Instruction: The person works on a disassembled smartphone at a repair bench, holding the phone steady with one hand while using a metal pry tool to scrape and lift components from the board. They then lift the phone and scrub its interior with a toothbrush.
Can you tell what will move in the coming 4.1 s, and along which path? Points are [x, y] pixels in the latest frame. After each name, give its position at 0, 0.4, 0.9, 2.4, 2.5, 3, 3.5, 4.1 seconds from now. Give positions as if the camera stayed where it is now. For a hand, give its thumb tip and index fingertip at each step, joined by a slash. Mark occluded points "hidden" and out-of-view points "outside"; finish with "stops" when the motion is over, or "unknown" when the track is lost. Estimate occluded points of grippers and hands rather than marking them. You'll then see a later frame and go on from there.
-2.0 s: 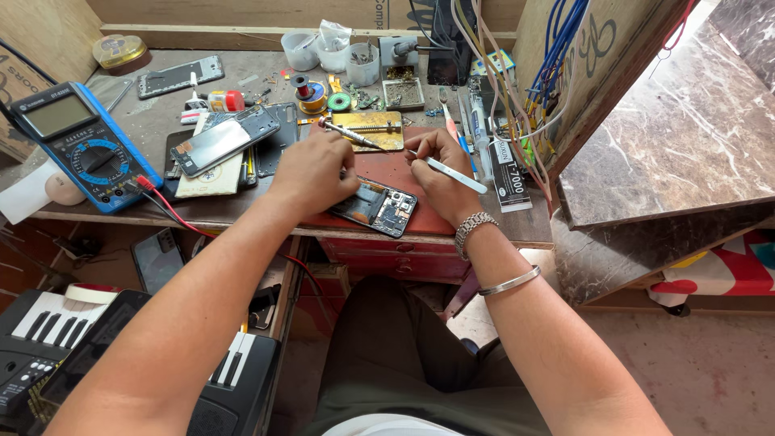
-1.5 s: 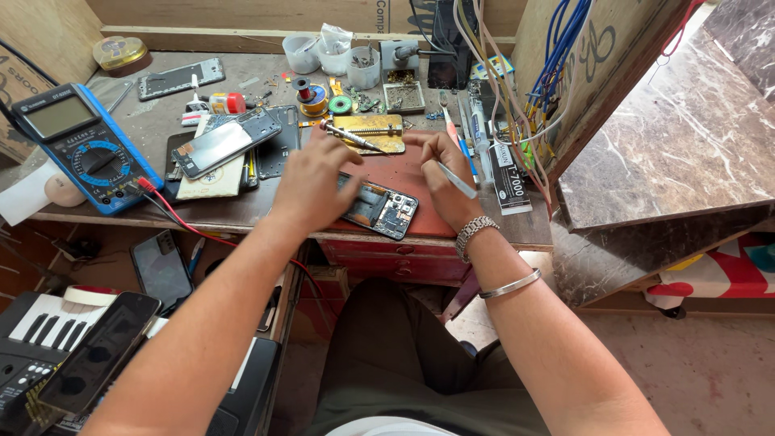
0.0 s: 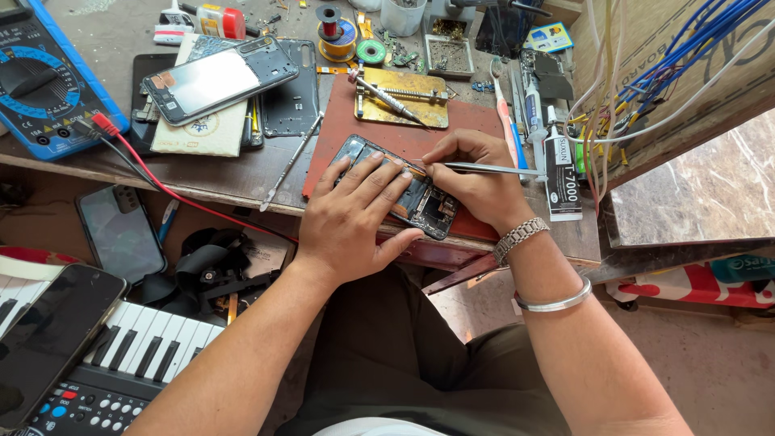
slim metal pry tool: [481, 168] [479, 168] [477, 167] [476, 165] [474, 167] [470, 162] [464, 155] [490, 162]
right hand: [433, 168]/[431, 162] [429, 168]/[428, 162] [428, 166]/[428, 163] [422, 164]/[435, 163] [422, 168]/[433, 166] [419, 166]/[421, 162] [416, 163]/[418, 160] [449, 145]/[454, 140]

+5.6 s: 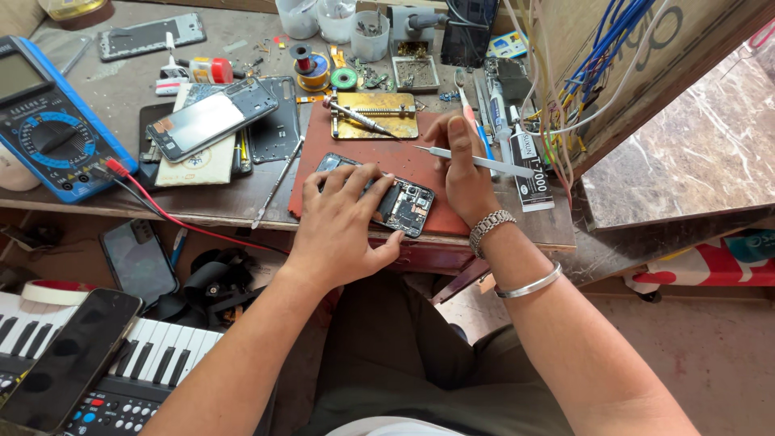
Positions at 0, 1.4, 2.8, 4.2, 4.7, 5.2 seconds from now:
slim metal pry tool: [473, 160] [463, 158] [459, 163] [451, 173] [451, 172] [454, 164]
right hand: [459, 117]/[432, 138] [437, 119]/[425, 138] [414, 162]/[419, 152] [402, 179]/[415, 175] [404, 178]/[420, 177] [400, 170]/[414, 172]

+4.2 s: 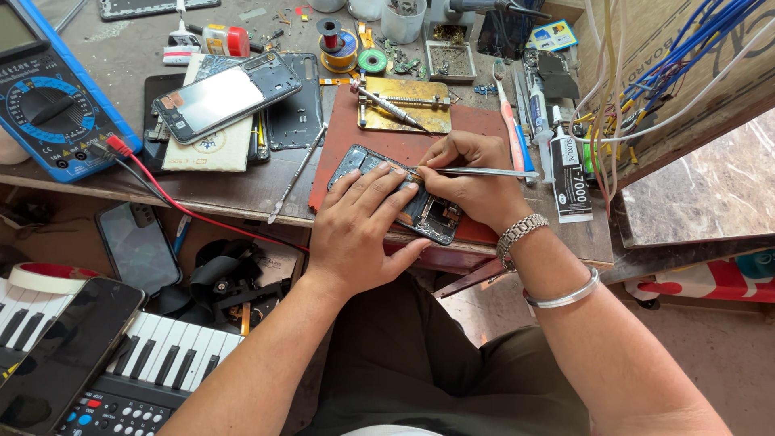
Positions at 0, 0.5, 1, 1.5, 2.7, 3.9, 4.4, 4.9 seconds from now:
disassembled smartphone: [396, 195] [395, 194] [395, 194] [392, 194] [368, 177] [359, 178] [368, 173] [385, 177]
slim metal pry tool: [473, 171] [474, 170] [478, 162] [472, 161] [441, 146] [432, 145] [462, 160] [504, 162]
left hand: [425, 239]/[413, 183] [425, 239]/[413, 184] [423, 242]/[409, 181] [423, 241]/[407, 182] [391, 216]/[383, 168] [378, 216]/[376, 169] [389, 211]/[383, 163] [406, 217]/[396, 169]
right hand: [421, 173]/[435, 171] [423, 172]/[440, 172] [420, 164]/[434, 167] [418, 170]/[424, 166] [410, 134]/[416, 132] [411, 131]/[419, 129] [442, 130]/[451, 125] [495, 120]/[469, 125]

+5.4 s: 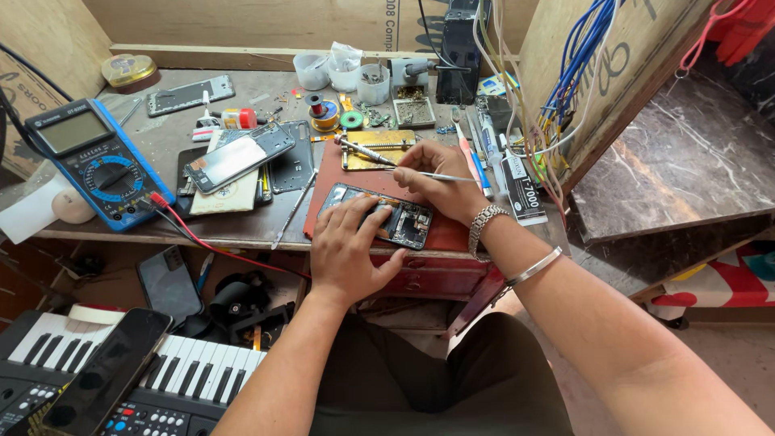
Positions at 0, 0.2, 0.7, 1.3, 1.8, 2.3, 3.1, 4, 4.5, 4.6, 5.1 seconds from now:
right hand: [400, 173]/[404, 169] [401, 185]/[402, 179] [396, 194]/[403, 193] [396, 197]/[398, 196] [393, 196]/[396, 196] [389, 195]/[391, 196] stops

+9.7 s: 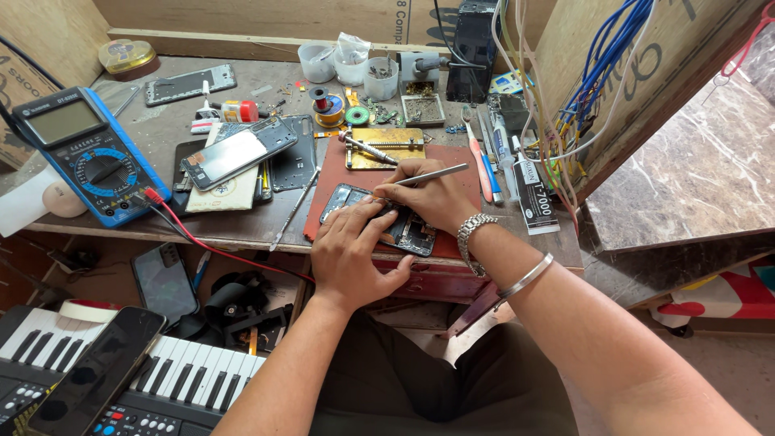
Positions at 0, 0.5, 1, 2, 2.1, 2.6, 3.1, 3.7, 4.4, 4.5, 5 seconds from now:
slim metal pry tool: [423, 178] [428, 172] [422, 177] [426, 174] [425, 174] [423, 178] [430, 177] [427, 177] [418, 171] [416, 167] [421, 161]
left hand: [407, 255]/[393, 213] [406, 255]/[391, 212] [406, 254]/[392, 214] [406, 254]/[392, 213] [405, 254]/[391, 213] [407, 255]/[391, 213] [406, 254]/[392, 212] [406, 255]/[392, 213] [405, 254]/[390, 214] [404, 254]/[389, 213] [373, 203]/[360, 181]
right hand: [383, 191]/[387, 193] [382, 187]/[391, 193] [382, 189]/[385, 193] [383, 188]/[388, 192] [383, 189]/[387, 193] [382, 189]/[389, 192] [383, 188]/[395, 195] [383, 187]/[392, 193] [376, 187]/[387, 193] [374, 185]/[384, 190] [386, 154]/[391, 156]

